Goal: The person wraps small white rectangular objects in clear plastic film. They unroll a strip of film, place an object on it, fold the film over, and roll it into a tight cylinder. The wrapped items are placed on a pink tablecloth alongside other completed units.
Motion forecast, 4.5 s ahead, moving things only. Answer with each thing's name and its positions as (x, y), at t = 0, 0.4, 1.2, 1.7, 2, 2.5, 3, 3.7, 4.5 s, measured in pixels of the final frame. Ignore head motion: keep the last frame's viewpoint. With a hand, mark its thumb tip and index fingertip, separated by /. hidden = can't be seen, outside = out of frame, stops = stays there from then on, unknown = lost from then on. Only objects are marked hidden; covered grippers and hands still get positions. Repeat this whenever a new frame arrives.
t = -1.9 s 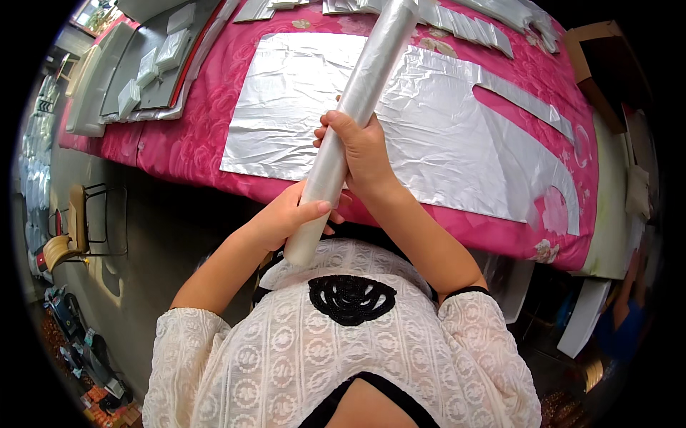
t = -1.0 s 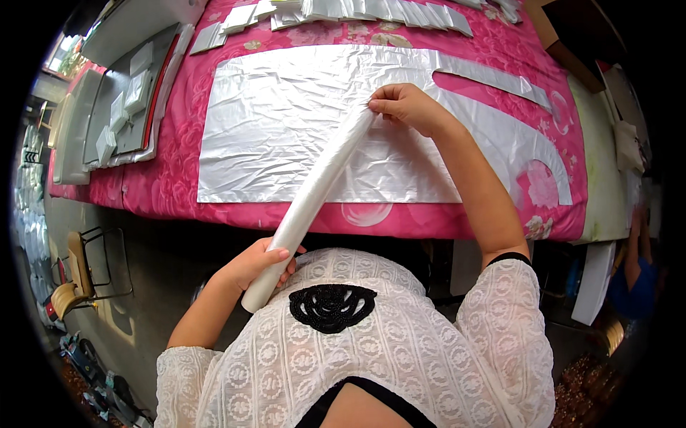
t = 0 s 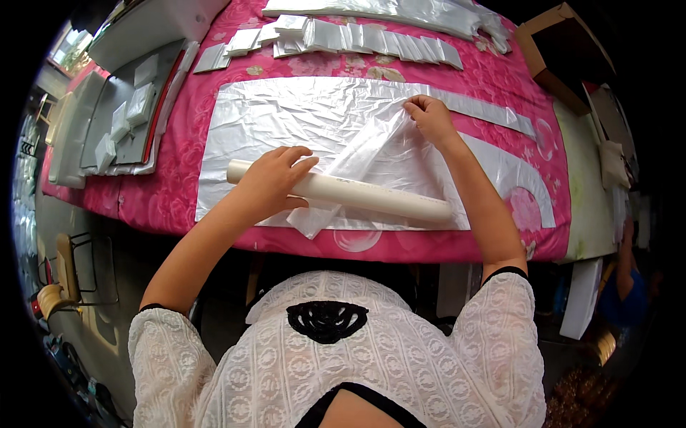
white plastic pipe: (341, 192) (351, 177) (479, 152) (358, 142) (367, 111) stops
thin translucent plastic sheet: (358, 160) (362, 152) (357, 168) (356, 184) (355, 188) (355, 203) (359, 165) (358, 164) (359, 189)
left hand: (314, 197)/(319, 169) (333, 257)/(339, 205) (337, 262)/(356, 214) (352, 253)/(374, 232) (340, 256)/(360, 236) (338, 238)/(360, 205) (352, 200)/(352, 159) (342, 193)/(351, 167) (344, 211)/(350, 183)
right hand: (404, 106)/(404, 107) (409, 97)/(406, 96) (480, 165)/(490, 146) (375, 152)/(365, 127) (382, 136)/(368, 116) (375, 216)/(363, 202) (368, 172)/(375, 187) (375, 171)/(361, 154) (375, 197)/(371, 192)

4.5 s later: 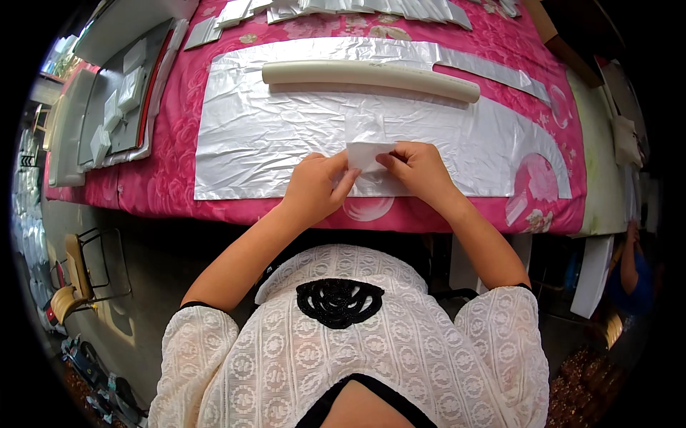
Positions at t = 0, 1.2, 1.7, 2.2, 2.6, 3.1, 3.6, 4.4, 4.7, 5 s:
white plastic pipe: (372, 75) (372, 75) (372, 75) (372, 75) (372, 75) (373, 132) (420, 146) (428, 150) stops
thin translucent plastic sheet: (368, 153) (365, 143) (296, 222) (468, 10) (465, 20) stops
thin translucent plastic sheet: (334, 123) (334, 123) (334, 123) (334, 123) (334, 123) (334, 123) (428, 128) (359, 129) (340, 130) (371, 126)
left hand: (352, 177)/(357, 147) (359, 190)/(346, 143) (291, 247)/(295, 238) (310, 251)/(324, 229) (314, 233)/(328, 213) (376, 158)/(365, 105) (414, 177)/(411, 119) (275, 125)/(278, 132) (233, 132)/(233, 126) (350, 119)/(361, 88)
right hand: (384, 161)/(380, 156) (371, 140)/(371, 114) (288, 241)/(285, 224) (472, 21)/(472, 23) (426, 52)/(432, 36) (410, 187)/(413, 150) (545, 156)/(552, 152) (419, 237)/(445, 224) (416, 239)/(427, 245) (418, 241)/(427, 245)

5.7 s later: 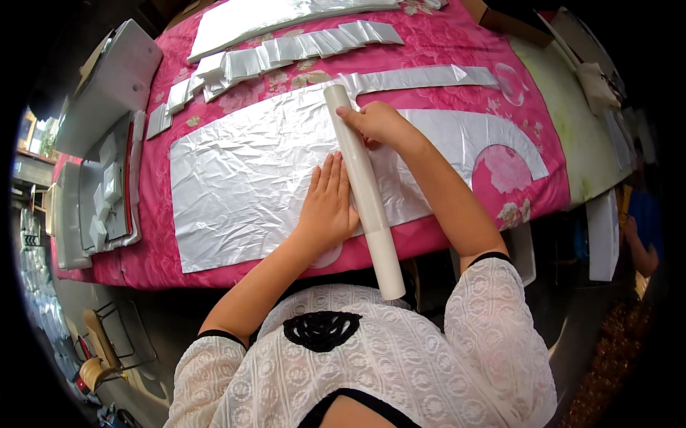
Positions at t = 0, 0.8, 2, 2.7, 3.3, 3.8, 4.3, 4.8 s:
white plastic pipe: (366, 188) (364, 186) (364, 186) (364, 186) (248, 226) (198, 229) (200, 211) (236, 209)
thin translucent plastic sheet: (300, 177) (285, 142) (260, 186) (265, 181) (238, 192) (198, 193) (202, 170) (240, 161)
left hand: (349, 204)/(344, 160) (358, 204)/(348, 163) (241, 231)/(235, 209) (219, 230)/(211, 210) (196, 249)/(189, 230) (222, 288)/(210, 278) (221, 281)/(234, 266) (253, 282)/(267, 258)
right hand: (341, 112)/(359, 133) (201, 181)/(206, 133) (271, 197)/(274, 186) (498, 115)/(496, 106) (241, 314)/(231, 299) (190, 243)/(176, 224) (171, 194)/(185, 177) (210, 188)/(225, 173)

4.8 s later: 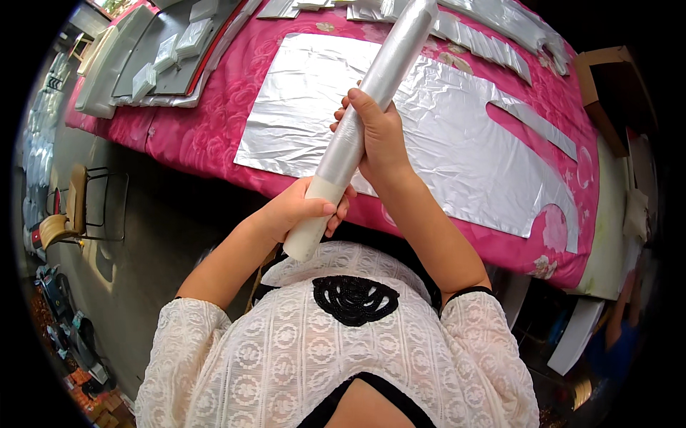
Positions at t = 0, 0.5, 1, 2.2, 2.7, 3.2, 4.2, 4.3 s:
white plastic pipe: (357, 126) (364, 160) (351, 185) (420, 145) (425, 143) (439, 172) (437, 92) (437, 92)
thin translucent plastic sheet: (375, 88) (385, 131) (373, 157) (423, 136) (420, 139) (416, 142) (410, 170) (409, 171)
left hand: (342, 207)/(351, 191) (329, 200)/(342, 205) (314, 232)/(327, 235) (382, 214)/(408, 186) unknown
right hand: (351, 90)/(356, 89) (405, 88)/(403, 89) (427, 110)/(423, 116) (457, 99)/(457, 105) (445, 160)/(446, 133) (466, 193)/(464, 165) (423, 209)/(407, 187) (422, 202)/(414, 182)

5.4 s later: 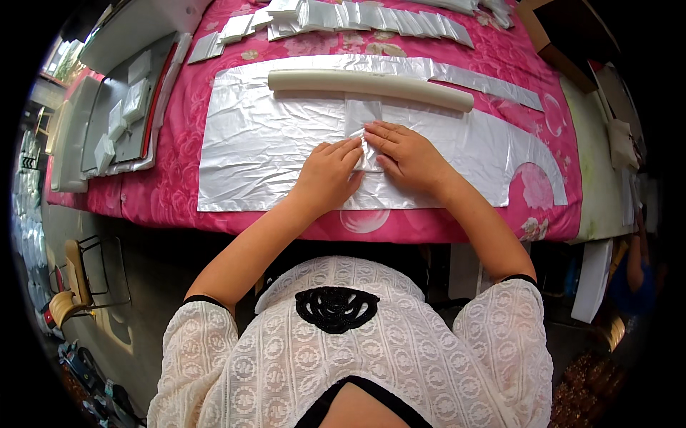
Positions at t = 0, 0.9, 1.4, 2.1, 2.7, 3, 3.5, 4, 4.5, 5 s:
thin translucent plastic sheet: (364, 139) (364, 143) (370, 148) (343, 177) (293, 217) (270, 218) (258, 224) (256, 229) (255, 227) (257, 223)
left hand: (359, 173)/(362, 149) (349, 148)/(333, 124) (388, 176)/(366, 122) (310, 245)/(319, 246) (293, 233)/(296, 235) (274, 230)/(276, 212) (258, 221)/(257, 208) (253, 222)/(257, 214) (247, 220)/(250, 211) (243, 218)/(247, 211)
right hand: (380, 158)/(368, 136) (377, 145)/(384, 160) (375, 148)/(385, 160) (308, 196)/(309, 151) (292, 208)/(279, 189) (276, 211)/(267, 196) (269, 220)/(263, 209) (268, 220)/(264, 211) (271, 215)/(268, 206) (284, 207)/(277, 200)

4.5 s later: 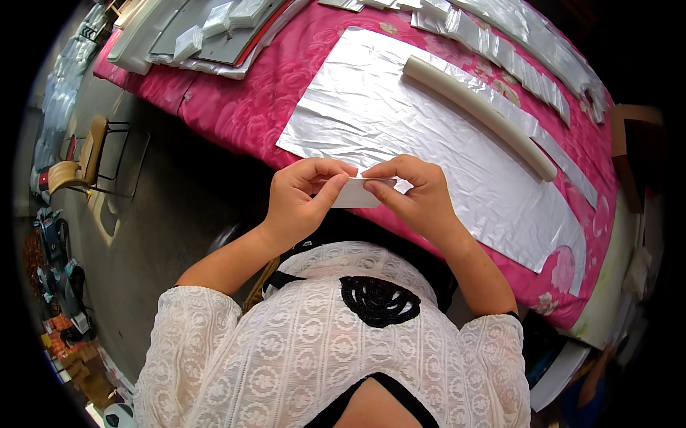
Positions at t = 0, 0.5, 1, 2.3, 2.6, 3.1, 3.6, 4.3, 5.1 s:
thin translucent plastic sheet: (358, 193) (362, 190) (394, 169) (568, 117) (577, 123) hidden hidden hidden hidden
left hand: (342, 180)/(348, 173) (339, 176)/(345, 172) (371, 189)/(375, 162) (434, 382)/(470, 364) (448, 417)/(468, 403) (418, 386)/(428, 364) (423, 384)/(430, 360) (416, 396)/(426, 371) (411, 406)/(421, 381)
right hand: (369, 187)/(369, 177) (383, 186)/(379, 176) (417, 165)/(413, 156) (562, 122)/(578, 119) (558, 168)/(577, 156) (453, 196)/(462, 168) (438, 200)/(445, 170) (432, 210)/(439, 181) (427, 212)/(434, 184)

